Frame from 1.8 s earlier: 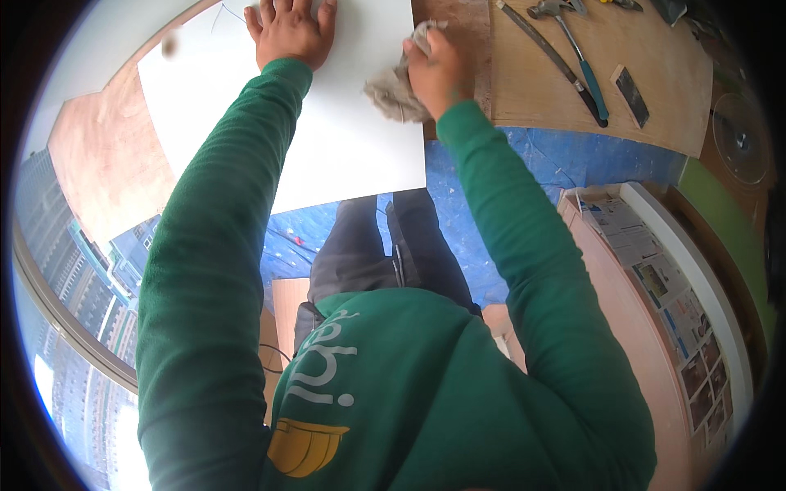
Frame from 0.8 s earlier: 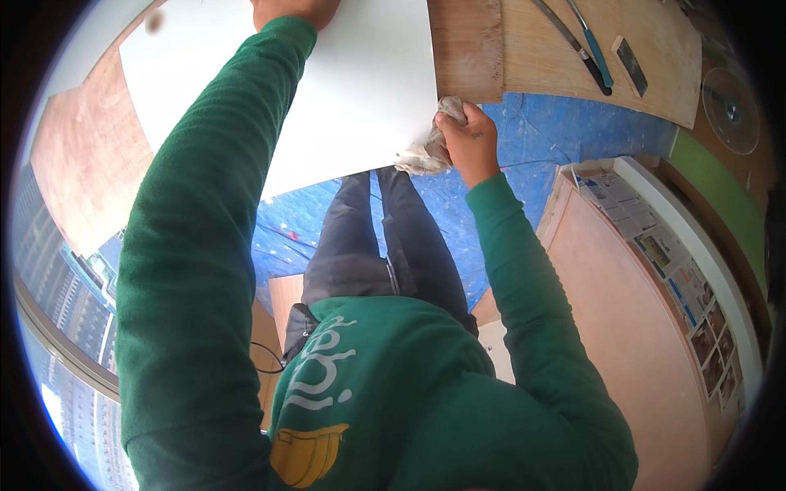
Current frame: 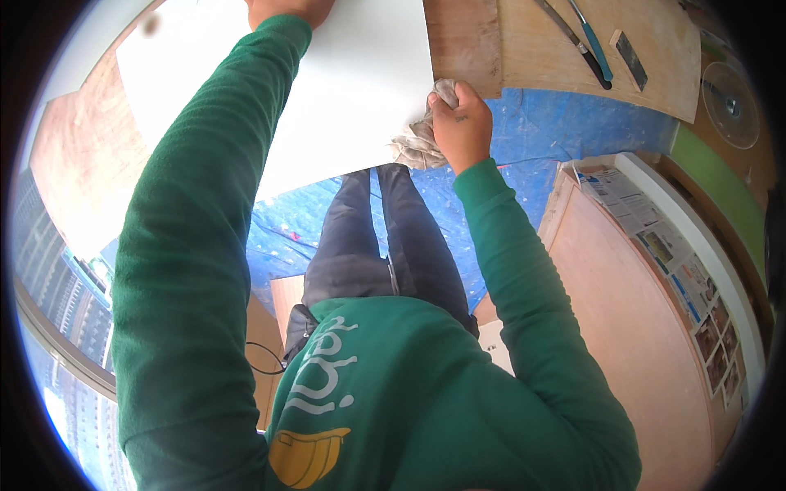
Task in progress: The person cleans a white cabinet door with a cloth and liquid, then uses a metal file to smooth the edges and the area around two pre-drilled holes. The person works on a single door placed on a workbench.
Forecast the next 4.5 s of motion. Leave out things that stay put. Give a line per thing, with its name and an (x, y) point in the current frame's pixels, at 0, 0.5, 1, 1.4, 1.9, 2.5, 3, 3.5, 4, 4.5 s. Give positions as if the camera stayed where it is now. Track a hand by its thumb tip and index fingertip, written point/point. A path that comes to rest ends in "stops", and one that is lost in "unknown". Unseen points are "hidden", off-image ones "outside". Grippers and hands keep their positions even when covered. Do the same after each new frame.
crumpled beige cleaning cloth: (424, 133) (422, 141) (426, 157) (424, 149) (424, 151) (443, 142) (416, 58) (414, 38) (419, 48) (424, 111)
right hand: (431, 105)/(444, 111) (433, 110)/(440, 115) (435, 120)/(441, 128) (434, 115)/(442, 121) (432, 121)/(442, 123) (444, 129)/(448, 113) (417, 30)/(431, 27) (418, 1)/outside (420, 11)/(433, 7) (425, 68)/(437, 62)

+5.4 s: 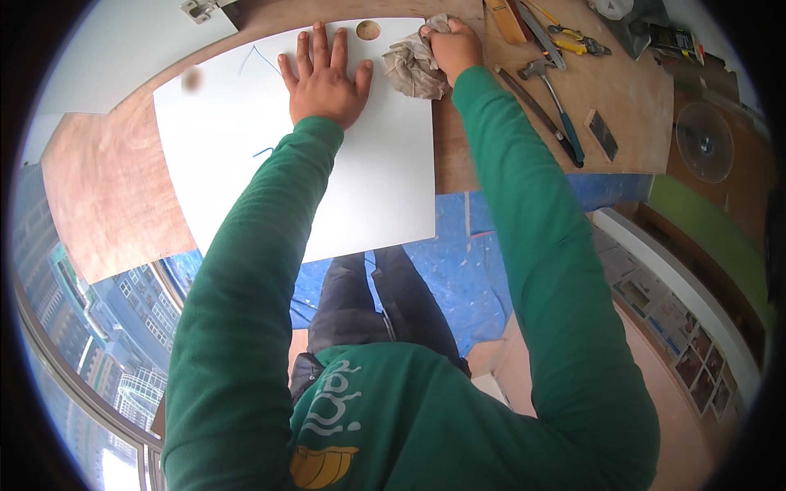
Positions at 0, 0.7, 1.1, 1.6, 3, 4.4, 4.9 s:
crumpled beige cleaning cloth: (415, 64) (425, 90) (429, 83) (427, 69) (418, 84) (415, 92) (419, 86)
right hand: (421, 33)/(434, 28) (426, 53)/(431, 53) (434, 51)/(433, 49) (431, 37)/(432, 36) (430, 49)/(433, 50) stops

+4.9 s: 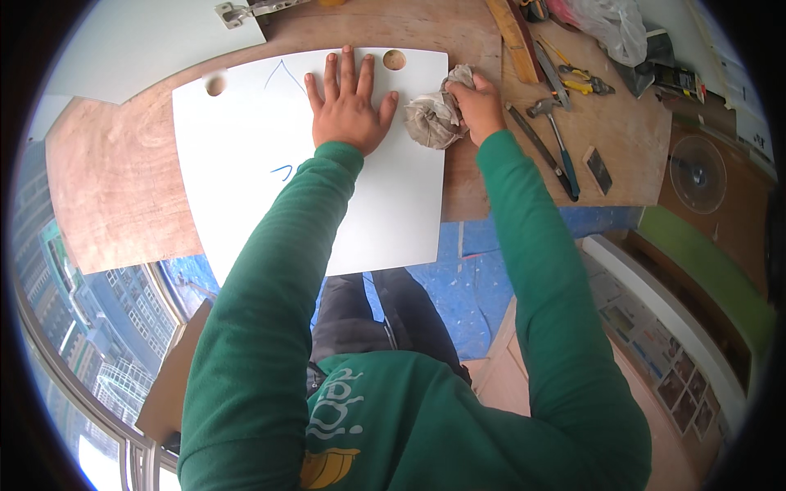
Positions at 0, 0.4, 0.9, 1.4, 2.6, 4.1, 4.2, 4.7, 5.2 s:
crumpled beige cleaning cloth: (436, 115) (429, 97) (435, 103) (435, 106) (435, 82) (432, 83) (421, 122) (451, 290) (425, 227)
right hand: (447, 80)/(452, 83) (445, 62)/(450, 65) (449, 68)/(451, 71) (452, 72)/(453, 76) (446, 52)/(453, 56) (444, 57)/(457, 57) (439, 90)/(449, 91) (456, 274)/(450, 268) (414, 246)/(431, 212)

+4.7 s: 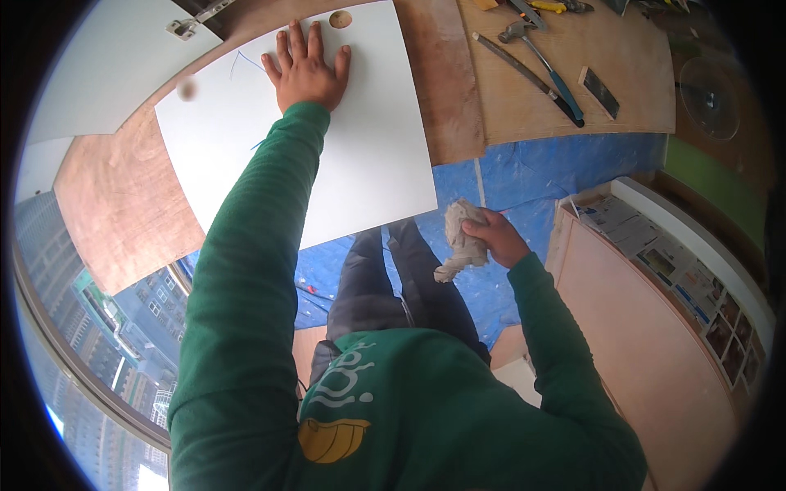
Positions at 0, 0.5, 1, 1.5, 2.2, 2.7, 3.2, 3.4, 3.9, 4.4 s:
crumpled beige cleaning cloth: (462, 239) (415, 173) (363, 64) (257, 79) (384, 198) (259, 218) (335, 169) (389, 55) (424, 177) (422, 6)
right hand: (463, 221)/(458, 217) (407, 195)/(418, 157) (338, 87)/(360, 39) (243, 109)/(238, 58) (395, 224)/(364, 205) (266, 250)/(240, 225) (327, 192)/(316, 158) (373, 68)/(381, 33) (424, 193)/(425, 164) outside

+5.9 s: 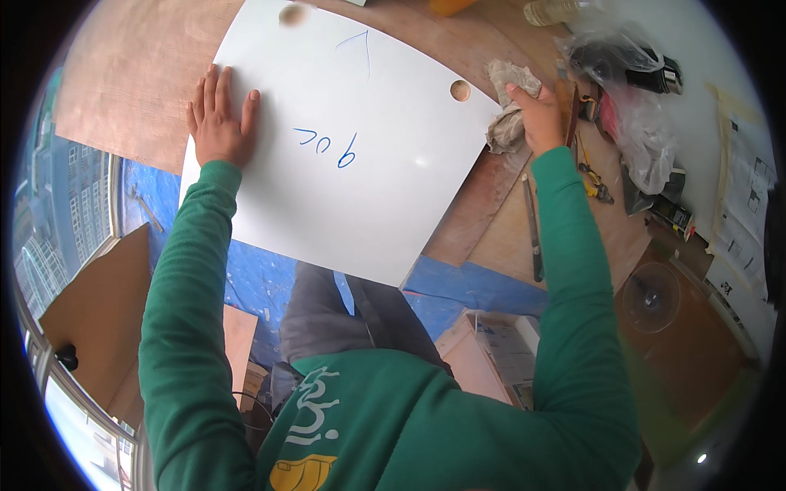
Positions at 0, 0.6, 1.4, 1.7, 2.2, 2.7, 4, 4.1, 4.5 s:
crumpled beige cleaning cloth: (511, 104) (534, 95) (511, 94) (492, 81) (483, 72) (505, 89) (484, 75) (470, 68) (464, 61)
right hand: (507, 83)/(507, 77) (529, 105)/(530, 92) (504, 109)/(506, 98) (489, 95)/(493, 84) (480, 88)/(480, 81) (497, 99)/(495, 92) (477, 83)/(476, 78) (470, 77)/(470, 71) (463, 72)/(462, 66)

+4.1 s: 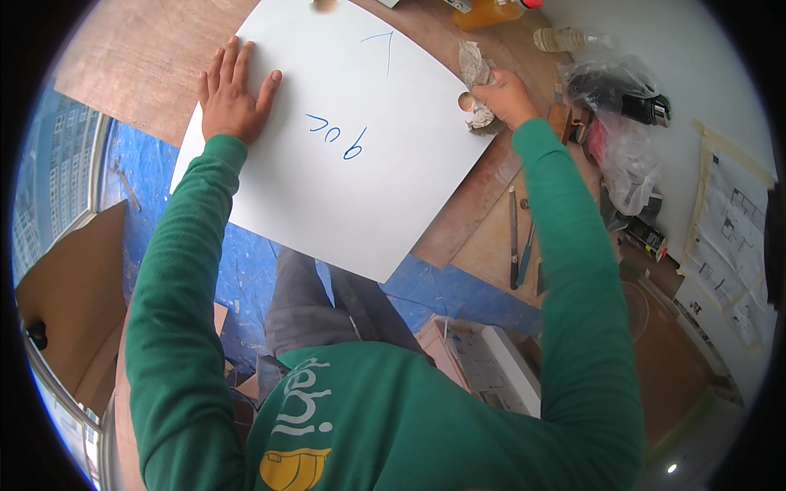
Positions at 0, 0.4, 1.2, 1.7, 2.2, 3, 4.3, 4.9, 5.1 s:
crumpled beige cleaning cloth: (475, 81) (471, 74) (398, 140) outside (371, 129) (471, 109) (377, 248) (336, 245) (467, 150)
right hand: (474, 90)/(474, 84) (469, 84)/(468, 78) (408, 160)/(404, 149) outside (368, 156)/(375, 110) (457, 125)/(489, 115) (377, 272)/(400, 233) (351, 260)/(352, 222) (448, 169)/(469, 145)

